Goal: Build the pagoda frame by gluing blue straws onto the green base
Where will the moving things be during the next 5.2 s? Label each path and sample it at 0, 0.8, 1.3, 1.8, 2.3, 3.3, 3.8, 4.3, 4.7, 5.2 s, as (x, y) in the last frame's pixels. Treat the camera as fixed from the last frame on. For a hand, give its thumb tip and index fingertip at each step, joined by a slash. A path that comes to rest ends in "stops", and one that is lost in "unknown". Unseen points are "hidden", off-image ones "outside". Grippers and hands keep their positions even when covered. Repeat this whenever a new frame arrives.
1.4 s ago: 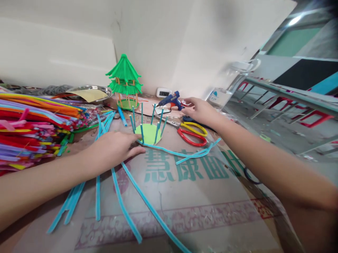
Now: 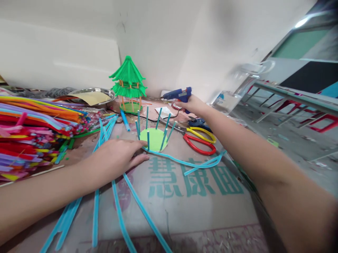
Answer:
blue hot glue gun: (180, 95) (187, 124) (196, 157) (195, 157) (195, 157) (194, 155) (225, 116) (177, 104) (168, 102) (172, 99)

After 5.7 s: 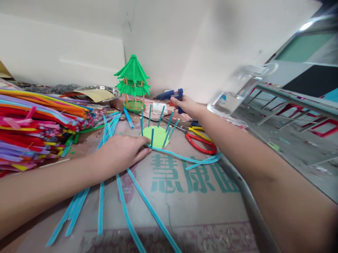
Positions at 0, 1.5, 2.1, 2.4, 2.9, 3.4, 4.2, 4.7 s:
light blue pipe cleaner: (186, 160) (183, 145) (166, 149) (166, 145) (166, 142) (167, 145) (166, 146) (165, 148)
left hand: (149, 150)/(144, 148) (145, 147)/(141, 143) (144, 146)/(141, 142) (144, 147)/(141, 142) (145, 146)/(144, 142) (145, 145)/(147, 140) (144, 143)/(146, 140) (149, 152)/(149, 147)

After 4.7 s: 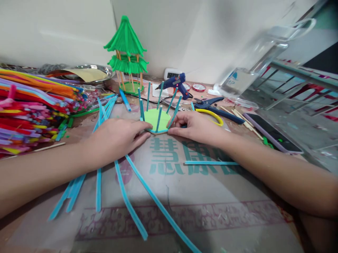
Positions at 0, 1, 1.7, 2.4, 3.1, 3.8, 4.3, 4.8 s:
left hand: (149, 135)/(149, 130) (147, 131)/(147, 129) (147, 131)/(147, 129) (147, 131)/(146, 128) (163, 147)/(166, 136) (131, 126)/(133, 130) (146, 130)/(145, 130) (146, 130)/(146, 128)
right hand: (167, 132)/(171, 130) (168, 131)/(164, 130) (171, 126)/(170, 122) (169, 127)/(167, 127) (168, 127)/(169, 129) (167, 127)/(169, 130) (168, 131)/(167, 131) (167, 131)/(168, 131)

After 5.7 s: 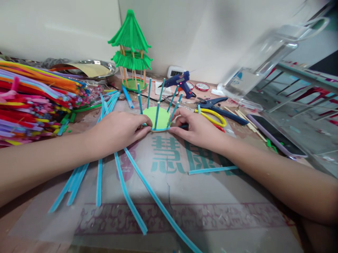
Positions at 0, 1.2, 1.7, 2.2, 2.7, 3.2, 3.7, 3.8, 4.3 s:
light blue pipe cleaner: (166, 130) (167, 134) (188, 139) (184, 138) (172, 128) (170, 126) (169, 130) stops
right hand: (170, 129)/(168, 124) (175, 134)/(172, 135) unknown

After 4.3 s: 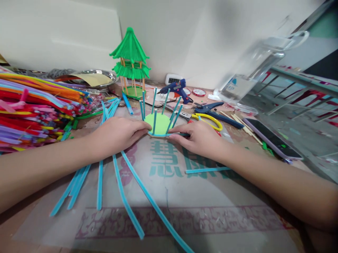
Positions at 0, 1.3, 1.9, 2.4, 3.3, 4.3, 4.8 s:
left hand: (147, 131)/(149, 129) (150, 134)/(149, 130) (152, 135)/(150, 136) (151, 135)/(149, 137) (144, 120)/(144, 122) (150, 133)/(148, 134) (99, 105)/(101, 120)

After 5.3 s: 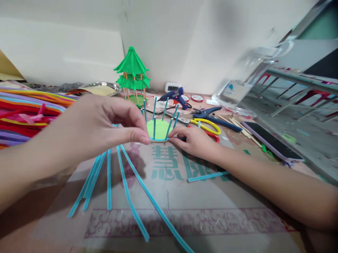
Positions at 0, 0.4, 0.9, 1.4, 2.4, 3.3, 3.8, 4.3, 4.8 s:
light blue pipe cleaner: (166, 140) (166, 140) (177, 146) (185, 149) (185, 149) (185, 149) (185, 149) (185, 149) (168, 141)
right hand: (170, 139)/(168, 138) (170, 140)/(168, 138) (174, 137)/(177, 134) (168, 153)/(155, 143) (216, 152)/(224, 155) (173, 163)/(161, 159) unknown

